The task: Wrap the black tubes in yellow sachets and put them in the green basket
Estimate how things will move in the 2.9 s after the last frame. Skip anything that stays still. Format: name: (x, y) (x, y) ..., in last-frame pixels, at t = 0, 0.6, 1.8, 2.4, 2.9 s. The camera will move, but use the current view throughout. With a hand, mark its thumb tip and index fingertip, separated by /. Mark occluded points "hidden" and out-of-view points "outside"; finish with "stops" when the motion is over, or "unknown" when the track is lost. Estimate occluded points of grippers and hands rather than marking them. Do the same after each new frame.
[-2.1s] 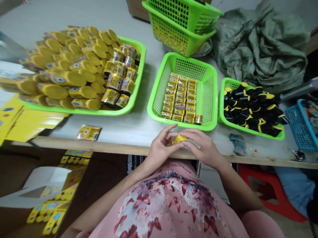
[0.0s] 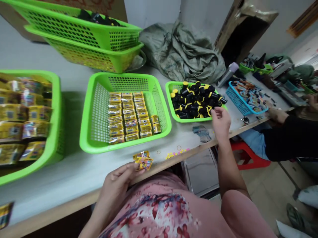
black tube with yellow cap: hidden (199, 118) (145, 160) (142, 172) (141, 161)
yellow printed sachet: (145, 163) (149, 166) (140, 174) (140, 178) (140, 164)
left hand: (144, 165)/(139, 165) (147, 170)/(146, 167) (145, 168)/(145, 161) (142, 173)/(146, 166) (148, 164)/(142, 156)
right hand: (212, 111)/(212, 111) (194, 125)/(198, 115) (151, 171)/(138, 151) (151, 169)/(139, 165) (144, 172)/(143, 152)

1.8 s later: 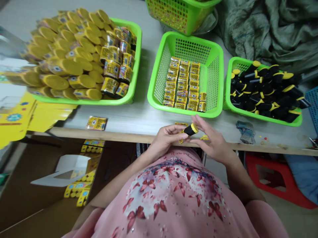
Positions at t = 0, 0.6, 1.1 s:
black tube with yellow cap: (191, 130) (186, 138) (185, 129)
yellow printed sachet: (182, 139) (183, 142) (183, 130)
right hand: (192, 141)/(191, 118) (193, 140)/(185, 131) (184, 139)/(190, 122)

